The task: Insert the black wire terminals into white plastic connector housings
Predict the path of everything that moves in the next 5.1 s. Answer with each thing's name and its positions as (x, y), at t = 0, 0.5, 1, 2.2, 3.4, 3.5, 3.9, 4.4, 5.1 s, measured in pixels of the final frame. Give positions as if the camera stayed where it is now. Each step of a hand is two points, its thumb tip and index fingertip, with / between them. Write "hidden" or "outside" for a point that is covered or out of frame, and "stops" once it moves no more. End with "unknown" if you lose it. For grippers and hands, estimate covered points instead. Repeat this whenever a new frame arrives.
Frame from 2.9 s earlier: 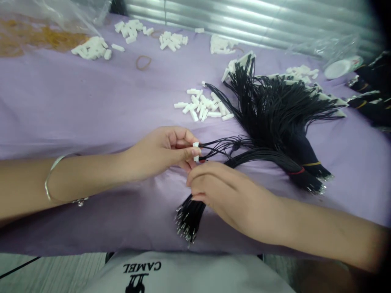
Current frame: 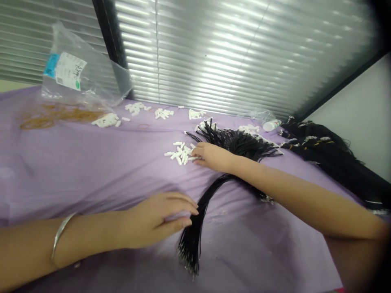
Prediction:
black wire with metal terminal: hidden hidden hidden (191, 187) (187, 190) (187, 190) (185, 190) (189, 180) (191, 178)
left hand: (191, 223)/(199, 217) (184, 186)/(187, 178) (184, 184)/(188, 184) (184, 186)/(186, 181) (183, 187)/(184, 184) (184, 187)/(185, 184) (184, 189)/(185, 185) (181, 180)/(181, 179) (182, 179)/(180, 178)
right hand: (196, 160)/(195, 158) (184, 185)/(185, 183) (192, 199)/(191, 200) (197, 190)/(198, 195) (194, 189)/(191, 195) (194, 190)/(191, 196) (190, 190)/(189, 197) (203, 186)/(200, 185) (196, 198)/(195, 199)

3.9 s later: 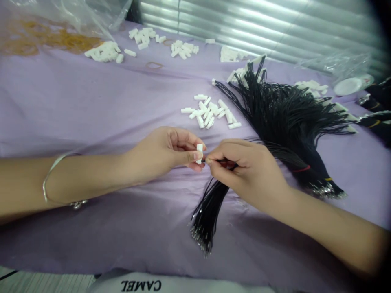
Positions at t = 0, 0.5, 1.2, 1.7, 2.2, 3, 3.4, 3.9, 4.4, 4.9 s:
white plastic connector housing: (199, 154) (197, 145) (198, 143) (199, 145) (198, 147) (197, 141) (201, 155) (202, 157) (201, 160) (199, 146)
black wire with metal terminal: (206, 160) (216, 149) (219, 146) (216, 148) (213, 150) (215, 145) (216, 161) (214, 163) (210, 166) (213, 151)
left hand: (206, 159)/(208, 155) (203, 147)/(203, 145) (205, 146)/(202, 143) (204, 148)/(206, 146) (203, 151)/(204, 149) (204, 144)/(203, 142) (207, 159)/(211, 157) (207, 162)/(213, 160) (208, 162)/(211, 162) (207, 153)/(205, 151)
right hand: (213, 162)/(210, 170) (236, 160)/(232, 158) (225, 175)/(223, 177) (227, 157)/(223, 161) (218, 158)/(216, 165) (218, 177)/(216, 182) (227, 153)/(226, 157) (226, 155)/(224, 159) (221, 156)/(217, 160) (210, 198)/(209, 204)

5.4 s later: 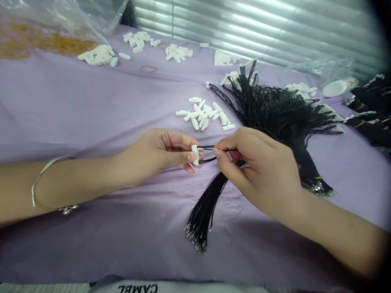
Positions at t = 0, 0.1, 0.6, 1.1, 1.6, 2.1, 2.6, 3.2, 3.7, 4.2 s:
white plastic connector housing: (195, 155) (195, 156) (195, 156) (195, 157) (197, 128) (196, 153) (190, 156) (190, 159) stops
left hand: (200, 160)/(204, 157) (200, 160)/(203, 156) (201, 161)/(205, 160) (200, 160)/(208, 152) (201, 146)/(211, 117) (200, 156)/(203, 152) (198, 159)/(199, 161) stops
right hand: (221, 152)/(219, 157) (220, 153)/(217, 158) (223, 155)/(220, 163) (218, 155)/(213, 157) (203, 200)/(207, 208) (211, 203)/(208, 206) (216, 181)/(212, 186) (222, 171)/(223, 179) (223, 173)/(224, 181) (220, 173)/(218, 181)

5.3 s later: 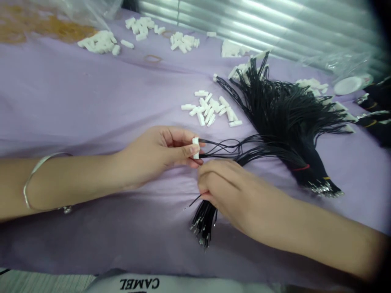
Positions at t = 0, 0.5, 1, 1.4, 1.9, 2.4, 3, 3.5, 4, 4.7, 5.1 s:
white plastic connector housing: (196, 148) (199, 157) (198, 157) (199, 158) (197, 151) (199, 159) (196, 161) (199, 155) (199, 159) (198, 162) (198, 163)
left hand: (205, 150)/(204, 153) (206, 161)/(213, 164) (206, 160)/(211, 165) (208, 161)/(211, 164) (207, 155)/(208, 156) (207, 163)/(214, 165) (205, 164)/(209, 169) (208, 160)/(211, 162) (207, 164)/(214, 166) (207, 165)/(211, 167) (206, 165)/(212, 169)
right hand: (208, 190)/(205, 195) (228, 159)/(227, 162) (230, 158)/(225, 165) (226, 162)/(220, 167) (216, 187)/(213, 195) (224, 159)/(224, 163) (216, 159)/(215, 162) (209, 194)/(206, 199) (228, 153)/(225, 158) (223, 158)/(221, 166) (222, 158)/(220, 168)

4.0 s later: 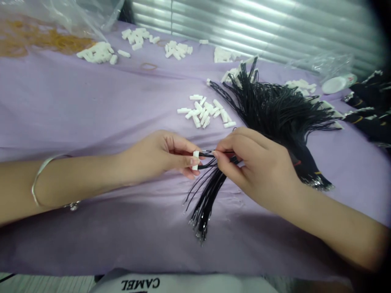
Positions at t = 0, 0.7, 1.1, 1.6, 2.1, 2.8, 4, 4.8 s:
white plastic connector housing: (195, 160) (194, 162) (195, 164) (197, 154) outside hidden hidden hidden
white plastic connector housing: (230, 125) (230, 125) (230, 125) (230, 125) (230, 125) (226, 121) (183, 129) (192, 148)
left hand: (203, 164)/(210, 166) (203, 165)/(207, 167) (202, 166)/(208, 169) (205, 156)/(214, 150) (203, 227)/(217, 205) (202, 220)/(211, 217) (191, 128)/(192, 129) (198, 151)/(198, 148)
right hand: (222, 153)/(220, 158) (217, 158)/(217, 166) (217, 158)/(216, 168) (221, 158)/(222, 137) (319, 55)/(318, 74) (226, 125)/(224, 128) (201, 155)/(198, 157) (219, 179)/(214, 177)

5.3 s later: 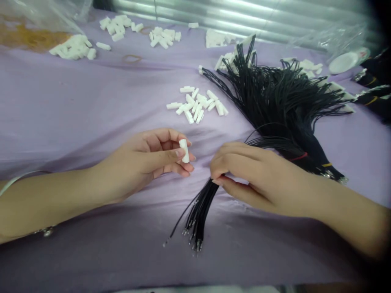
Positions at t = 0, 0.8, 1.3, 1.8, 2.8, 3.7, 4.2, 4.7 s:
white plastic connector housing: (184, 151) (185, 152) (186, 152) (187, 154) (189, 159) (188, 154) (188, 156) (188, 157)
black wire with metal terminal: hidden hidden hidden hidden (197, 169) (205, 159) (203, 162) (201, 165)
left hand: (188, 154)/(190, 150) (192, 156)/(189, 153) (191, 157)/(189, 154) (189, 159)/(191, 154) (196, 163)/(192, 154) (194, 164)/(190, 151) stops
right hand: (219, 178)/(213, 183) (210, 197)/(205, 198) (208, 191)/(209, 195) (208, 186)/(208, 188) (201, 174)/(197, 174) (217, 162)/(216, 168) (215, 164)/(213, 170) (213, 167)/(210, 173)

